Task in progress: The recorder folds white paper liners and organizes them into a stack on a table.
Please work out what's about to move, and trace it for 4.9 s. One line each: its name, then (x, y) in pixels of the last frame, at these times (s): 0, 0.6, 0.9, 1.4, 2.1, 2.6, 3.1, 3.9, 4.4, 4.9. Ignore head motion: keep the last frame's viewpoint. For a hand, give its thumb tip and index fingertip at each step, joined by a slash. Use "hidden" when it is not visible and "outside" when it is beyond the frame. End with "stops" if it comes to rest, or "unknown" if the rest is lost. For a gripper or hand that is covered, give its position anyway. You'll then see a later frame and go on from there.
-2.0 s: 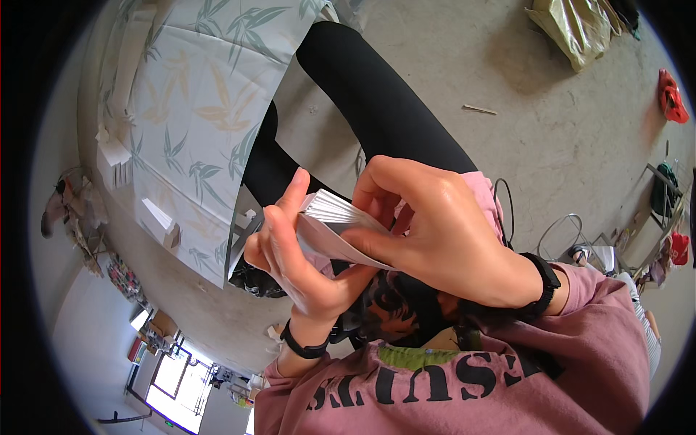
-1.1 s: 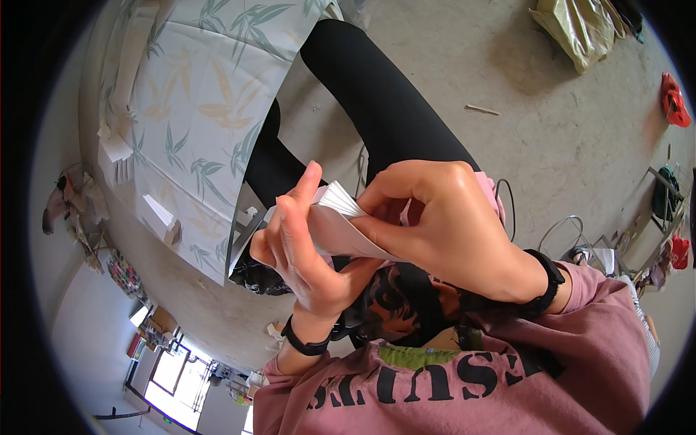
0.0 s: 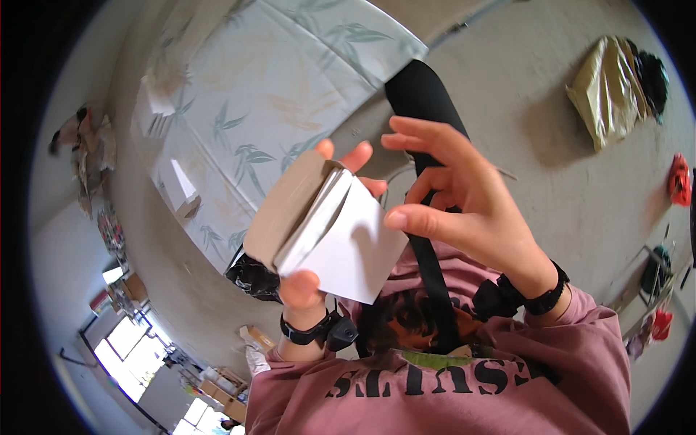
small white cardboard box filled with paper liners: (339, 234) (250, 131) (255, 119) (256, 127) (264, 124) (258, 128) (263, 127) (258, 120) stops
left hand: (307, 273)/(327, 145) (250, 144)/(241, 124) (246, 132)/(248, 110) (235, 141)/(253, 122) (245, 137)/(251, 122) (228, 154)/(239, 127) (246, 140)/(244, 122) (249, 140)/(247, 124) (249, 132)/(244, 116) (253, 133)/(247, 118)
right hand: (393, 216)/(395, 134) (266, 125)/(267, 104) (264, 110)/(268, 92) (263, 98)/(266, 106) (273, 103)/(280, 105) (278, 83)/(279, 101) (277, 99)/(282, 105) (270, 102)/(263, 98) (267, 103)/(265, 95) (275, 100)/(268, 95)

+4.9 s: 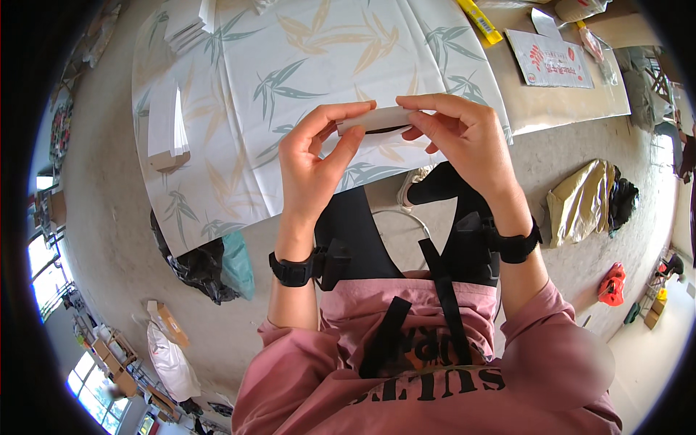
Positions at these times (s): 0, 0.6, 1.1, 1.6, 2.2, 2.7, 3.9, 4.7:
small white cardboard box filled with paper liners: (376, 124) (377, 125) (378, 126) (381, 131) (375, 131) (402, 248) (443, 334) (448, 335)
left hand: (359, 131)/(363, 110) (360, 133)/(367, 112) (348, 137)/(364, 110) (351, 142)/(365, 113) (352, 122)/(344, 100) (415, 279)/(386, 193) (420, 335)/(450, 296) (435, 338)/(450, 299)
right hand: (416, 119)/(405, 105) (417, 117)/(407, 104) (416, 120)/(405, 105) (417, 126)/(406, 108) (402, 128)/(402, 112) (430, 239)/(418, 247) (462, 324)/(455, 310) (466, 320)/(460, 313)

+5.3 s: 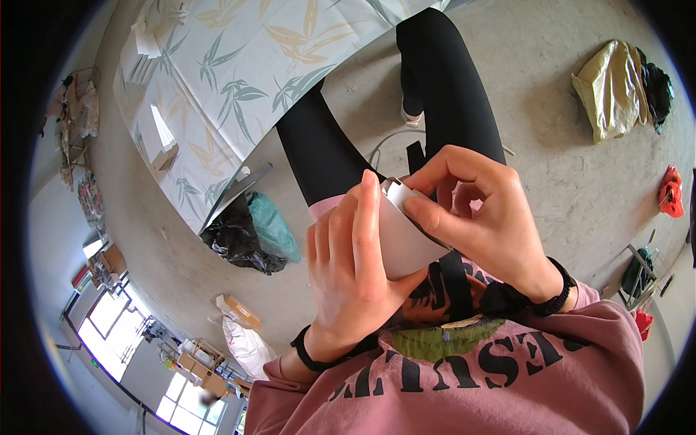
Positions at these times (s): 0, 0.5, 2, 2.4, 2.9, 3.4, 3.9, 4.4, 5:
small white cardboard box filled with paper liners: (406, 232) (408, 188) (410, 240) (414, 239) (414, 244) (417, 243) (415, 245) (422, 247) (421, 248)
left hand: (419, 246)/(370, 175) (444, 203)/(357, 122) (402, 214)/(409, 183) (399, 220)/(405, 194) (394, 226)/(403, 203) (407, 231)/(411, 200) (407, 233)/(408, 205) (410, 232)/(413, 212) (400, 243)/(397, 214)
right hand: (417, 205)/(421, 197) (408, 161)/(395, 144) (446, 206)/(425, 182) (443, 208)/(426, 183) (445, 214)/(426, 196) (451, 210)/(435, 191) (443, 216)/(426, 194) (444, 222)/(432, 205) (451, 231)/(435, 212)

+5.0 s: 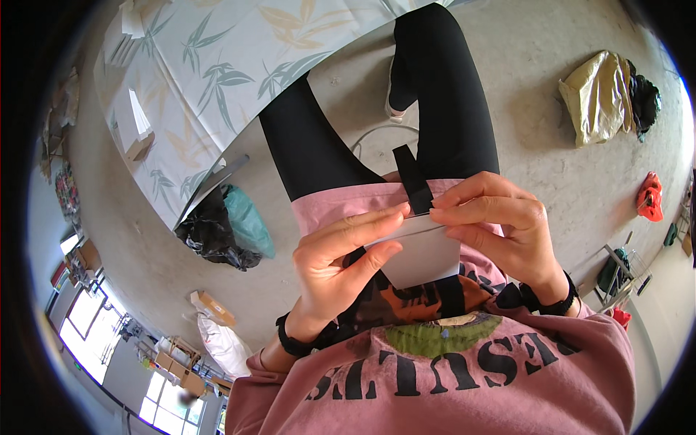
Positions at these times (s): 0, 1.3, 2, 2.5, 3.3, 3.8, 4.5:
small white cardboard box filled with paper liners: (421, 251) (421, 250) (424, 252) (379, 197) (247, 66) (189, 51) (115, 35)
left hand: (398, 245)/(397, 215) (395, 240)/(395, 213) (399, 248)/(404, 218) (341, 175)/(305, 123) (208, 90)/(199, 81) (184, 65)/(191, 59) (108, 45)/(112, 44)
right hand: (451, 233)/(438, 215) (456, 233)/(439, 217) (453, 241)/(440, 213) (407, 176)/(396, 118) (292, 39)/(289, 46) (251, 80)/(214, 66) (462, 59)/(464, 32)

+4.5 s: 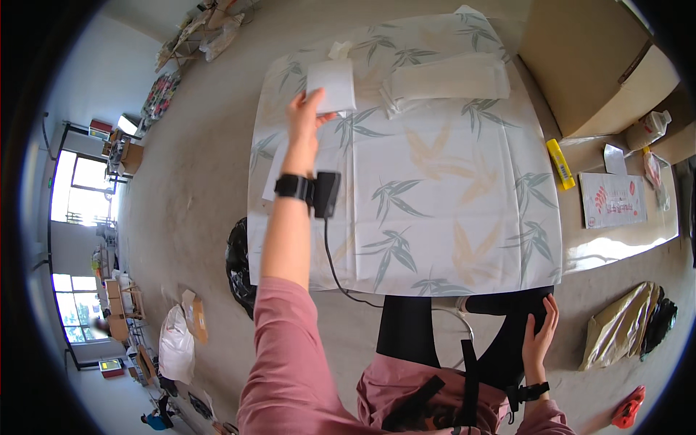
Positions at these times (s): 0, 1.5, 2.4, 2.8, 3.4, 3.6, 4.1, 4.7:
left hand: (322, 91)/(322, 89) (296, 216)/(283, 201) (413, 112)/(406, 91) (433, 95)/(437, 71) (483, 78)/(466, 60) (502, 88)/(476, 68) (484, 85)/(473, 73) (478, 77)/(471, 72)

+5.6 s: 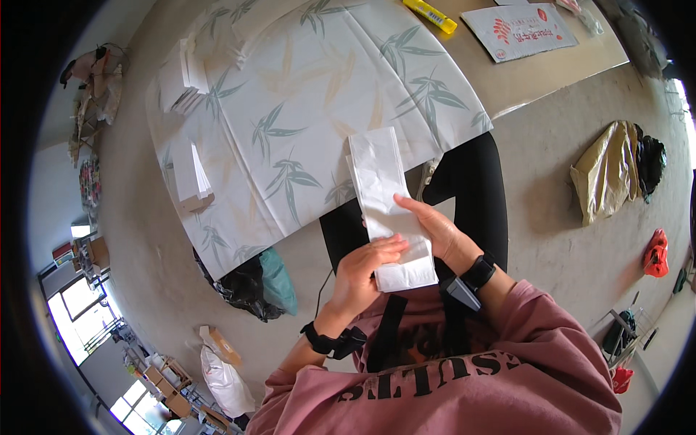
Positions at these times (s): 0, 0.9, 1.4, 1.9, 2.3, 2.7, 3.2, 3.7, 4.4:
bunch of long white paper liners: (389, 209) (374, 240) (367, 188) (368, 188) (406, 240) (380, 204) (376, 193) (397, 223) (352, 153)
left hand: (401, 265)/(397, 260) (329, 172)/(345, 143) (313, 127)/(314, 121) (328, 153)/(319, 148) (411, 319)/(404, 291) (346, 165)/(338, 162) (337, 145)/(319, 140) (334, 201)/(387, 207) (303, 174)/(299, 165)
right hand: (400, 190)/(378, 203) (405, 281)/(387, 259) (400, 230)/(390, 213) (400, 207)/(387, 207) (419, 191)/(388, 202) (412, 194)/(384, 207) (397, 219)/(385, 211) (424, 251)/(409, 239) (425, 131)/(415, 125)

